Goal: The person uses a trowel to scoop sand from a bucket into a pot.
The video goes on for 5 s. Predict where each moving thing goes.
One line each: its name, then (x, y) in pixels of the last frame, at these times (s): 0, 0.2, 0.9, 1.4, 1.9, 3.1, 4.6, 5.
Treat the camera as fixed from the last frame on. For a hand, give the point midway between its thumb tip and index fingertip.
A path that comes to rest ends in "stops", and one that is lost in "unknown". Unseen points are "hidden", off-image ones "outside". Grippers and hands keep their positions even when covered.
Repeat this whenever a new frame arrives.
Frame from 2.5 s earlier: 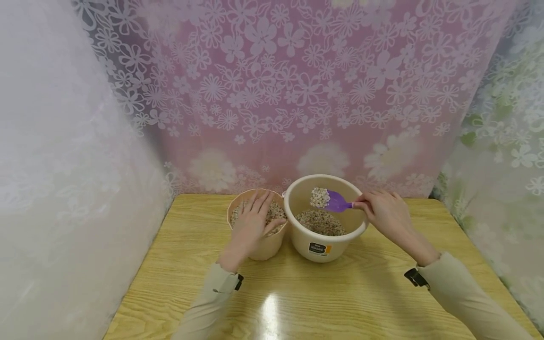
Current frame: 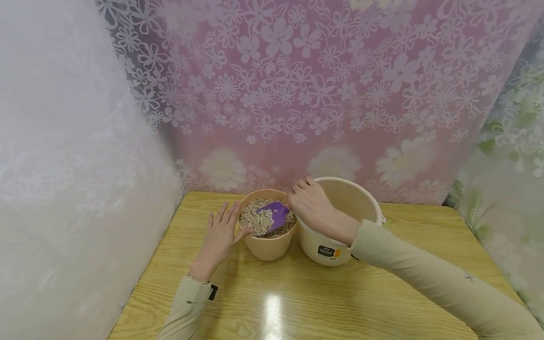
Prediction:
purple plastic trowel: (278, 213) (281, 212) (292, 194) (330, 195) (350, 206) (341, 219) (324, 226) (326, 215)
left hand: (252, 216) (252, 216) (253, 216) (253, 216) (278, 207) (312, 211) stops
right hand: (298, 204) (304, 196) (320, 192) (356, 197) (376, 199) (363, 207) (339, 221) (346, 212)

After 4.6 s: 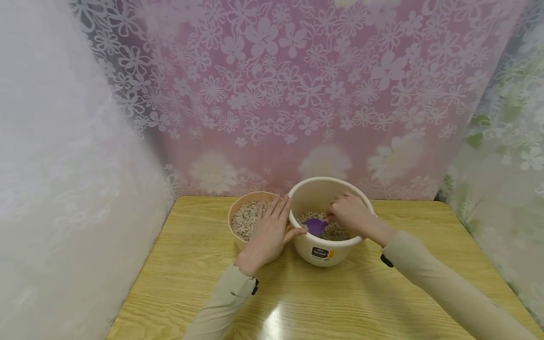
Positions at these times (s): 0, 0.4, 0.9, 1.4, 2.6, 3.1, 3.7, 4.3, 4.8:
purple plastic trowel: (317, 227) (318, 216) (331, 205) (338, 204) (309, 191) (279, 196) (270, 199) (276, 181) (319, 190)
left hand: (302, 212) (303, 212) (302, 212) (301, 212) (245, 217) unknown
right hand: (332, 221) (338, 212) (353, 205) (359, 206) (333, 193) (300, 192) (294, 190) (303, 176) (344, 193)

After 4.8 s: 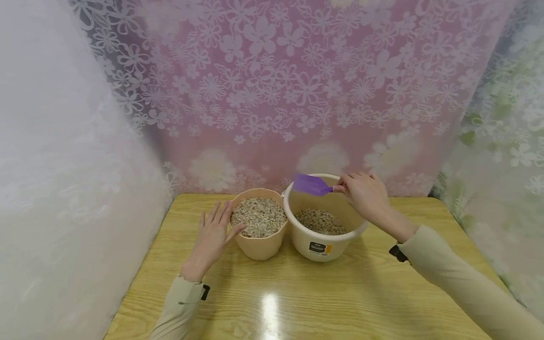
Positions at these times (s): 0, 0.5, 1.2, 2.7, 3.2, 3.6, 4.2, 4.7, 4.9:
purple plastic trowel: (316, 186) (332, 204) (327, 212) (315, 220) (320, 205) (329, 199) (334, 201) stops
left hand: (244, 214) (267, 204) (302, 204) (302, 205) (302, 204) (302, 205) (299, 203) (255, 203) (245, 209)
right hand: (341, 189) (357, 196) (347, 202) (331, 213) (340, 204) (350, 199) (355, 202) stops

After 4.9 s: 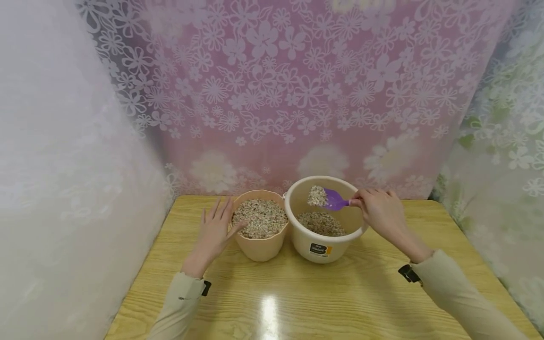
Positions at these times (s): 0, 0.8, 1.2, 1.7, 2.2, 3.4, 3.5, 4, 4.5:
purple plastic trowel: (335, 200) (287, 193) (277, 198) (277, 188) (298, 176) (334, 212) (334, 214) (327, 214) (319, 214)
right hand: (357, 201) (307, 190) (300, 192) (300, 175) (325, 177) (355, 199) (352, 201) (345, 201) (340, 204)

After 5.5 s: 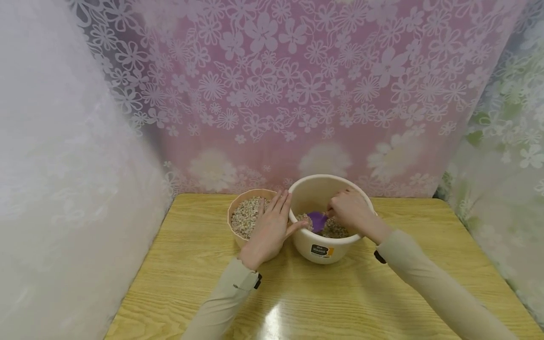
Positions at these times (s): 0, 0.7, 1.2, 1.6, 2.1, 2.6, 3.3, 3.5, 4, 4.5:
purple plastic trowel: (317, 221) (332, 203) (337, 203) (339, 204) (340, 206) (339, 204) (308, 193) (290, 197) (267, 211) (273, 201)
right hand: (332, 215) (353, 204) (359, 206) (361, 207) (362, 208) (362, 206) (330, 194) (313, 197) (287, 203) (297, 186)

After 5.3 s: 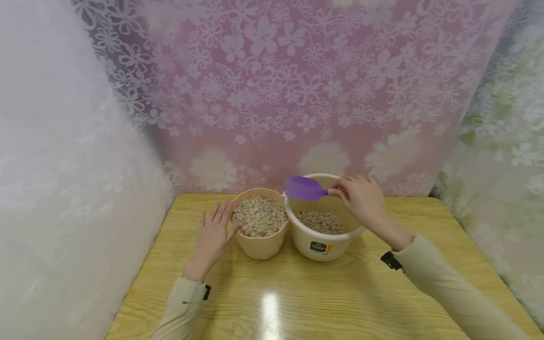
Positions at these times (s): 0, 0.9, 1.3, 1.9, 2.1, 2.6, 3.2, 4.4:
purple plastic trowel: (309, 190) (333, 209) (333, 216) (324, 213) (323, 213) (316, 216) (314, 220) (337, 200)
left hand: (243, 211) (299, 201) (304, 205) stops
right hand: (336, 191) (356, 197) (346, 203) (341, 202) (341, 202) (336, 207) (328, 213) (357, 203)

